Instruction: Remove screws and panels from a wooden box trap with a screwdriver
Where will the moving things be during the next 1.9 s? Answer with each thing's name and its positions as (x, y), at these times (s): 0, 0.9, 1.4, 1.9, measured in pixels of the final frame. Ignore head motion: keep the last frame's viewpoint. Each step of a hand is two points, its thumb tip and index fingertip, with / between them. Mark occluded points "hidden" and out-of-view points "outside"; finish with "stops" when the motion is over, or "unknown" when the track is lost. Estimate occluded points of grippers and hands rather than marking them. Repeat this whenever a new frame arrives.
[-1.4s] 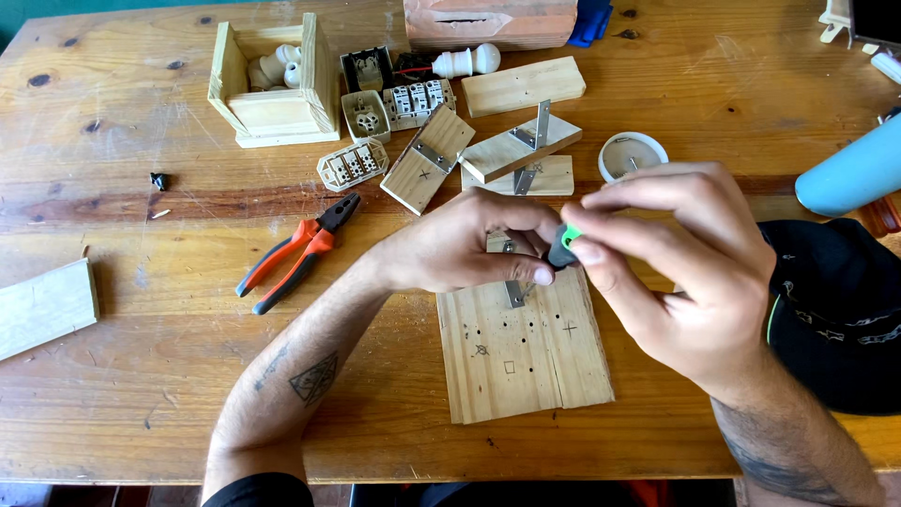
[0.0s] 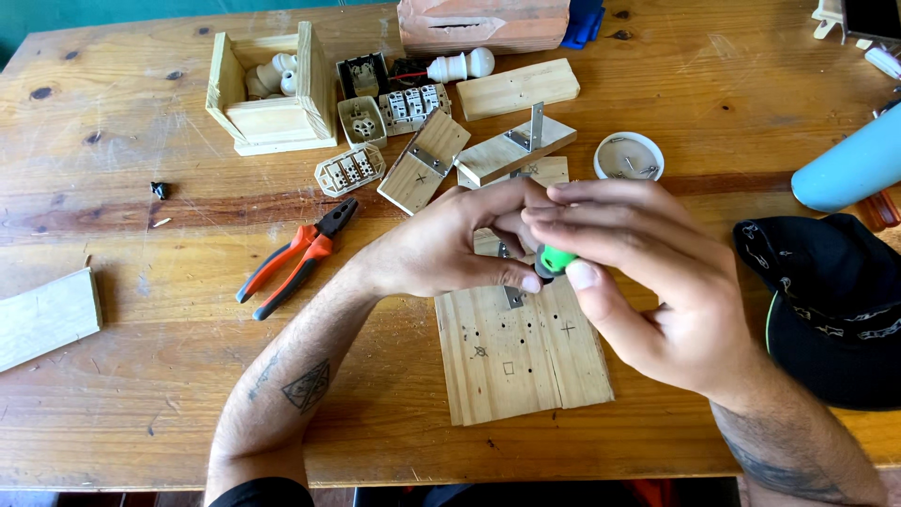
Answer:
green and black screwdriver: (552, 262) (555, 263) (544, 270) (551, 282)
left hand: (544, 296)/(558, 231) (547, 301)/(564, 243) (541, 306)/(569, 227) (545, 316)/(555, 254)
right hand: (566, 265)/(543, 236) (559, 278)/(547, 243) (554, 280)/(535, 235) (543, 292)/(538, 252)

